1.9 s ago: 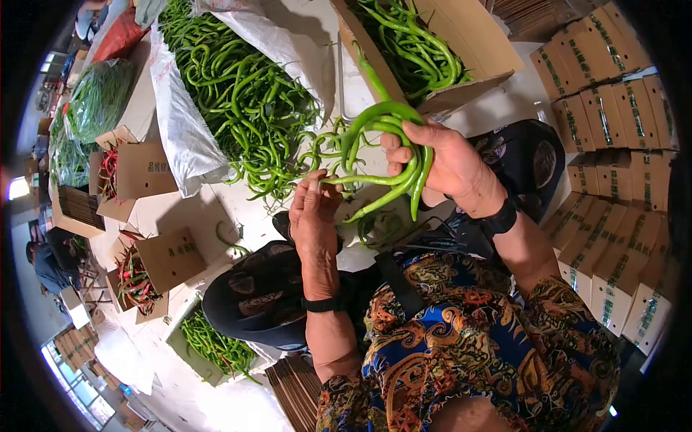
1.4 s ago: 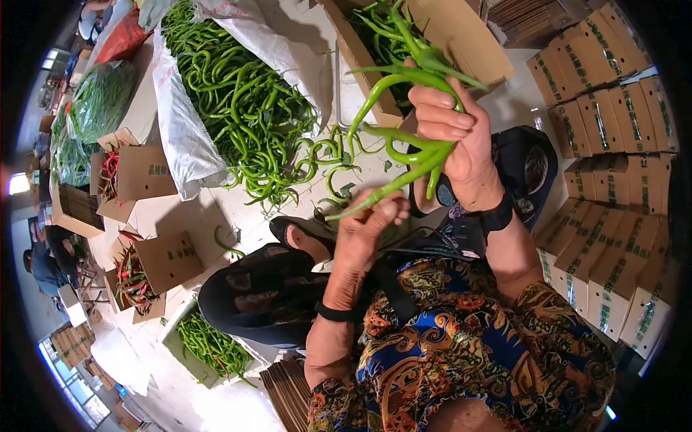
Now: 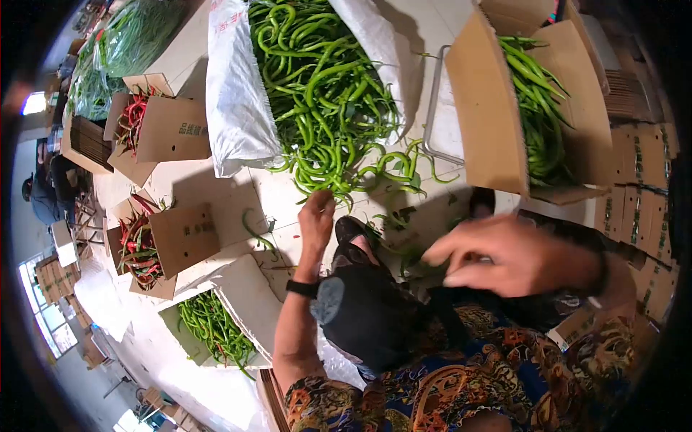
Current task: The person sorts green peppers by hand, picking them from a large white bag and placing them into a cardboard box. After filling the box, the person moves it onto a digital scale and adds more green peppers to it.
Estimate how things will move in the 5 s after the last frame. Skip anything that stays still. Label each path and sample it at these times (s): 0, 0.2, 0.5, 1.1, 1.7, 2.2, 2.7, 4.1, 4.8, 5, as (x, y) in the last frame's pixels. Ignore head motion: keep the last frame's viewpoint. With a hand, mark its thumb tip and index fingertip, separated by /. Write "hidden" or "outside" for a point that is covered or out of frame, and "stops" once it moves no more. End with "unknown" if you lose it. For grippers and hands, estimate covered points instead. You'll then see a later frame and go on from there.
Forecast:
bunch of green peppers: hidden hidden hidden hidden hidden (349, 119) (335, 119) (386, 286) (357, 266) (358, 265)
left hand: (331, 200)/(329, 193) (315, 142)/(304, 135) (325, 105)/(307, 116) (328, 104)/(318, 106) (326, 156)/(310, 151) (342, 120)/(326, 109) (362, 151)/(328, 127) (386, 327)/(393, 253) (393, 276)/(388, 250) (396, 272)/(390, 252)
right hand: (455, 283)/(441, 258) (391, 205)/(389, 199) (373, 138)/(375, 128) (360, 103)/(367, 88) (362, 133)/(371, 105) (370, 120)/(369, 116) (354, 154)/(344, 125) (450, 333)/(457, 302) (407, 286)/(408, 260) (402, 280)/(401, 258)

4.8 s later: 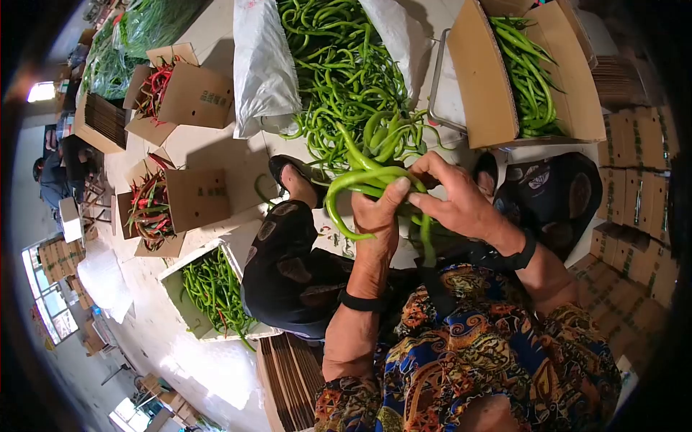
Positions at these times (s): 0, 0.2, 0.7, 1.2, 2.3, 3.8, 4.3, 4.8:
bunch of green peppers: (370, 178) (370, 180) (370, 193) (340, 177) (374, 173) (340, 184) (342, 177) (352, 158)
few long green peppers: hidden hidden (439, 159) (506, 169) (475, 149) (482, 118) (566, 76) (527, 63)
left hand: (403, 181)/(397, 167) (405, 183)/(399, 171) (396, 188)/(362, 145) (349, 179)/(326, 152) (391, 178)/(382, 151) (335, 181)/(316, 159) (323, 169)/(327, 163) (353, 170)/(342, 152)
right hand: (415, 199)/(415, 172) (411, 196)/(409, 173) (455, 171)/(437, 161) (522, 164)/(503, 152) (470, 162)/(479, 148) (492, 119)/(470, 126) (576, 75)/(539, 45) (539, 107)/(538, 87)

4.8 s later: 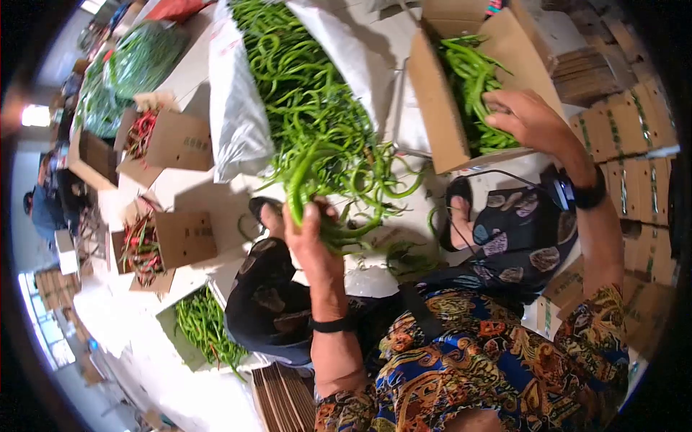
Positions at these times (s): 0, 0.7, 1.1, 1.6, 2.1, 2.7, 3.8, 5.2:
bunch of green peppers: (311, 194) (344, 195) (343, 190) (328, 191) (348, 185) (417, 164) (391, 152) (531, 30)
left hand: (312, 205)/(303, 189) (323, 223)/(333, 189) (312, 220)/(323, 193) (298, 212)/(313, 185) (332, 205)/(329, 184) (272, 218)/(274, 195) (395, 225)/(389, 194) (248, 207)/(250, 190)
right hand: (492, 118)/(491, 98) (371, 158)/(355, 149) (348, 199)/(329, 188) (450, 149)/(448, 153) (368, 242)/(360, 213) (440, 176)/(404, 176) (407, 182)/(385, 161) (535, 21)/(530, 8)

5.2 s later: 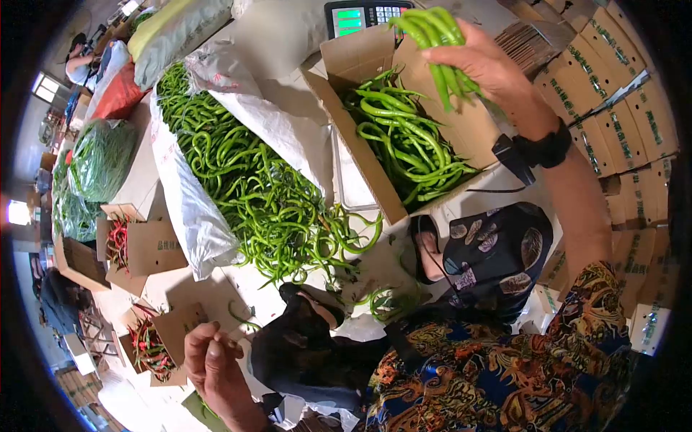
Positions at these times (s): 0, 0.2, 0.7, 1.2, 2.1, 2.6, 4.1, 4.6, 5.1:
bunch of green peppers: (438, 49) (428, 49) (401, 87) (390, 110) hidden hidden hidden hidden hidden
bunch of curly green peppers: hidden hidden hidden hidden hidden hidden (238, 258) (202, 274) (242, 336)
curved green peppers: hidden hidden hidden hidden hidden hidden hidden (261, 200) (347, 161)
left hand: (214, 344)/(212, 327) (214, 299)/(212, 288) (240, 285)/(240, 277) (264, 298)/(265, 291) (273, 269)/(268, 262) (262, 247)/(265, 241) (243, 249)/(247, 243) (203, 253)/(208, 236) (231, 321)/(236, 295)
right hand: (429, 52)/(424, 33) (412, 57)/(409, 34) (421, 104)/(410, 65) (436, 188)/(414, 176) (327, 255)/(328, 245) (281, 232)/(285, 213) (253, 271)/(240, 234) (259, 194)/(250, 194) (371, 150)/(342, 150)

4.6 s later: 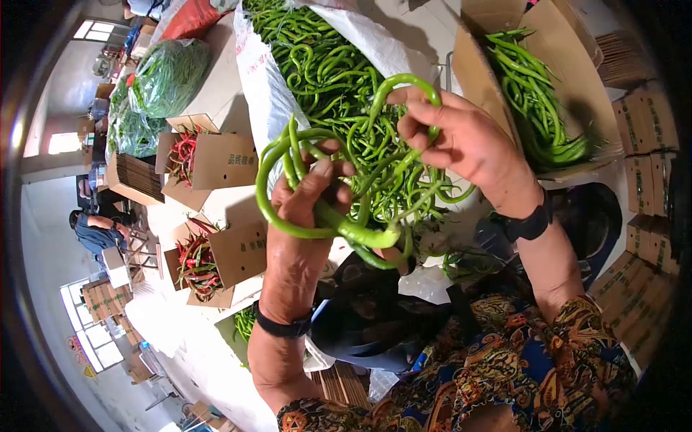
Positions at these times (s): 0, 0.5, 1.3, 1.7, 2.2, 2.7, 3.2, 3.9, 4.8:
bunch of curly green peppers: (314, 189) (366, 279) (398, 314) (396, 333) (437, 287) (402, 266) (393, 248) (388, 220) (448, 231)
curved green peppers: (405, 113) (527, 97) (525, 74) hidden hidden hidden hidden hidden hidden
left hand: (324, 162)/(331, 143) (365, 259)/(369, 223) (403, 308)/(414, 268) (413, 334)/(434, 300) (461, 278)/(472, 270) (405, 235)/(424, 224) (366, 230)/(370, 209) (404, 225)/(403, 207) (408, 230)/(408, 213)
right hand: (418, 103)/(397, 102) (557, 95)/(530, 83) (544, 73)/(550, 49) (430, 251)/(399, 210) (463, 249)/(439, 230) (440, 340)/(427, 280) (460, 305)/(450, 297) (510, 228)/(495, 219) (491, 241)/(465, 214)

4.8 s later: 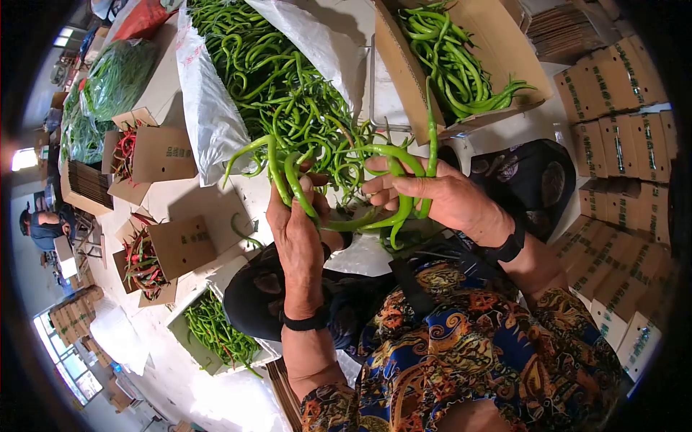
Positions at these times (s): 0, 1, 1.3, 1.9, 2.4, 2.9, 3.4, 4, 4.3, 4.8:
bunch of curly green peppers: (351, 178) (353, 191) (352, 194) (326, 191) (349, 164) (354, 155) (364, 149) (389, 143) (396, 141) (331, 178)
left hand: (306, 179)/(309, 165) (299, 178)/(306, 165) (305, 178)/(310, 165) (304, 178)/(309, 169) (345, 189)/(334, 170) (332, 189)/(320, 166) (362, 201)/(350, 173) (270, 184)/(288, 164) (277, 183)/(289, 170) (296, 176)/(322, 155)
right hand: (399, 183)/(371, 163) (399, 187)/(376, 180) (403, 190)/(379, 183) (410, 197)/(417, 200) (354, 201)/(353, 188) (389, 152)/(382, 160) (361, 176)/(359, 171) (391, 137)/(379, 129) (395, 142)/(383, 137) (342, 214)/(337, 189)

